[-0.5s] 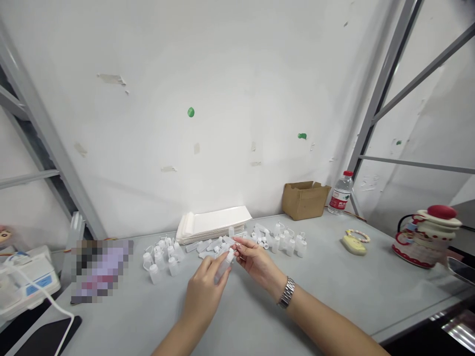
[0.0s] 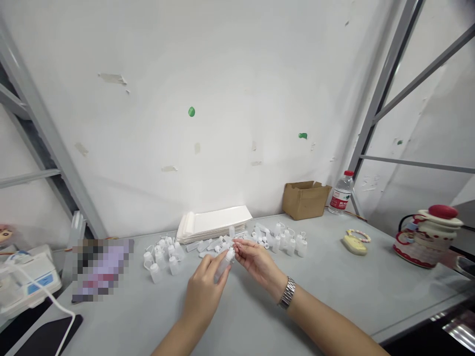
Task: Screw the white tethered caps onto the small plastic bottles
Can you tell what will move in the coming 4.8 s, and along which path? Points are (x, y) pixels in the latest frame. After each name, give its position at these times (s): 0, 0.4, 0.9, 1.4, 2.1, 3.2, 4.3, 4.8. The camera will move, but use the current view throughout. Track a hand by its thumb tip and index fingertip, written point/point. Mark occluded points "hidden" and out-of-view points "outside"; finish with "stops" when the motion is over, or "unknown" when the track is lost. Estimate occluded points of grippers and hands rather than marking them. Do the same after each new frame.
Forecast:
right hand: (238, 246)/(236, 241) (238, 245)/(238, 247) (236, 246)/(241, 255) (236, 245)/(240, 254) (243, 238)/(243, 243) (245, 239)/(243, 237) (240, 244)/(240, 250) (241, 242)/(241, 251)

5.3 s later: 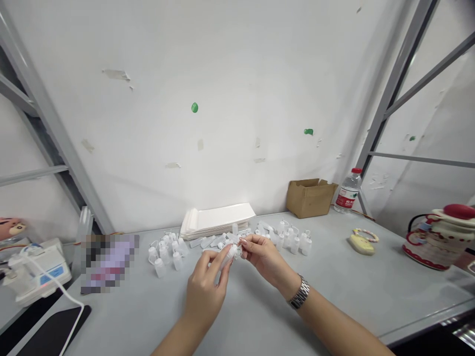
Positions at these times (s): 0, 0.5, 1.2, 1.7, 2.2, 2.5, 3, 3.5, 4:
small translucent bottle with white tethered cap: (229, 256) (229, 256) (228, 259) (227, 257) (232, 256) (269, 241) (293, 249) stops
left hand: (225, 263)/(231, 246) (224, 263)/(231, 247) (225, 263)/(231, 250) (225, 259)/(229, 246) (230, 263)/(231, 245) (229, 263)/(231, 247) (227, 264)/(233, 252) (227, 263)/(232, 253) (214, 260)/(218, 250)
right hand: (244, 240)/(244, 247) (238, 241)/(244, 249) (235, 246)/(241, 254) (239, 241)/(238, 243) (238, 240)/(241, 246) (272, 227)/(275, 234) (295, 233)/(295, 239) (292, 227)/(291, 231) (247, 243)/(239, 239)

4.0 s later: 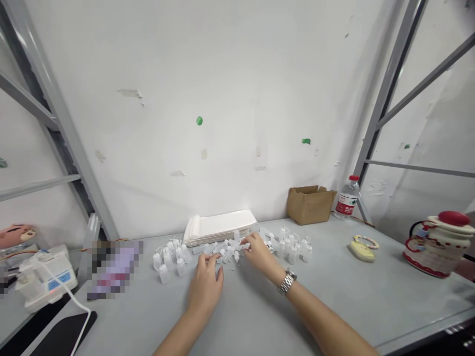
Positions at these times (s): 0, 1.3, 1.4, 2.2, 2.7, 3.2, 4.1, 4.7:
small translucent plastic bottle: hidden hidden hidden (234, 256) (232, 256) (236, 243) (234, 246) hidden
left hand: (217, 266)/(220, 256) (210, 271)/(216, 267) (206, 273)/(211, 271) (214, 269)/(216, 271) (217, 271)/(219, 274) (217, 273)/(220, 271) (220, 267)/(222, 263) (219, 271)/(220, 272)
right hand: (248, 249)/(241, 245) (252, 249)/(254, 252) (249, 248)/(253, 252) (241, 261)/(244, 260) (239, 261)/(243, 258) (238, 251)/(246, 250) (241, 252)/(246, 255) (242, 257)/(248, 262)

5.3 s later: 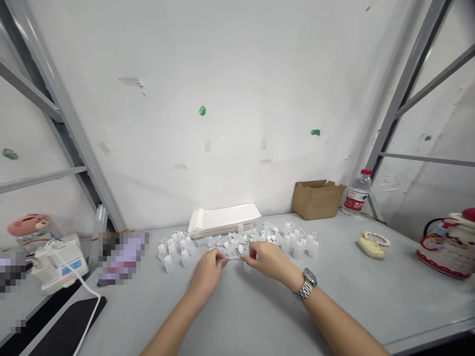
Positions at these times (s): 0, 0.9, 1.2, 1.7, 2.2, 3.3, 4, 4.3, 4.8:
small translucent plastic bottle: hidden (242, 249) (234, 251) (232, 255) (232, 253) (233, 255) (233, 258) (234, 253) (232, 253)
thin clear plastic cap tether: (232, 258) (222, 252) (222, 248) (224, 249) (226, 246) stops
left hand: (224, 259)/(225, 262) (221, 249)/(218, 253) (222, 245)/(220, 249) (227, 246)/(225, 252) (227, 246)/(223, 247) (229, 244)/(227, 238) (228, 245)/(233, 242) (223, 241)/(231, 234) (225, 244)/(230, 241)
right hand: (246, 256)/(254, 261) (243, 254)/(247, 251) (234, 257)/(237, 255) (231, 262)/(231, 256) (232, 258)/(235, 257) (231, 259)/(233, 259) (239, 258)/(231, 262) (240, 251)/(235, 259) (236, 251)/(230, 250)

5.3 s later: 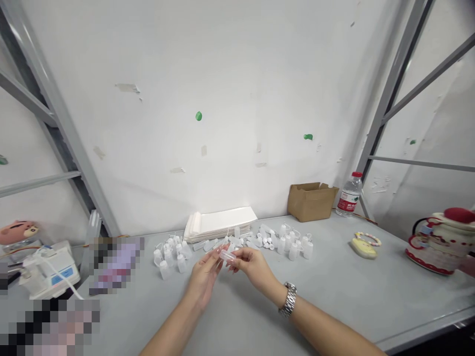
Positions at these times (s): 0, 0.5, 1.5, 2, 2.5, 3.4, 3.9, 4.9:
small translucent plastic bottle: (228, 257) (229, 255) (229, 254) (229, 254) (226, 251) (207, 248) (209, 248) (213, 250)
left hand: (221, 248)/(224, 246) (224, 248)/(232, 243) (223, 247)/(224, 243) (222, 247)/(226, 244) (230, 253)/(227, 237) (211, 246)/(211, 241) (214, 247)/(213, 243) (220, 248)/(215, 244)
right hand: (227, 259)/(230, 261) (235, 259)/(234, 263) (234, 254)/(230, 261) (234, 257)/(231, 261) (235, 256)/(234, 263) (245, 243)/(241, 245) (244, 256)/(235, 252) (243, 256)/(238, 251)

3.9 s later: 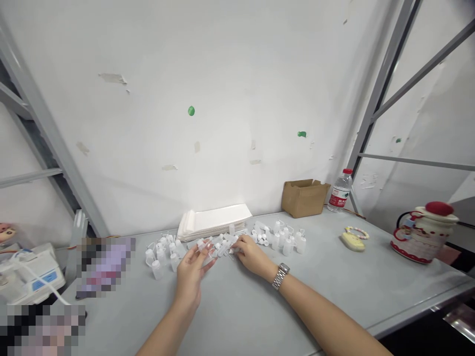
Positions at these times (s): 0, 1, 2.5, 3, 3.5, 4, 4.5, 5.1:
small translucent plastic bottle: (203, 246) (207, 248) (226, 258) (230, 264) (223, 265) (221, 262) stops
left hand: (209, 245)/(207, 241) (214, 246)/(210, 242) (234, 262)/(232, 256) (238, 268)/(240, 262) (227, 264)/(231, 255) (219, 264)/(213, 235) (223, 262)/(208, 235) (217, 262)/(217, 238)
right hand: (238, 253)/(229, 249) (238, 253)/(233, 248) (228, 250)/(225, 246) (231, 259)/(232, 256) (227, 256)/(226, 253) (228, 251)/(235, 268) (231, 258)/(227, 258) (227, 249)/(233, 267)

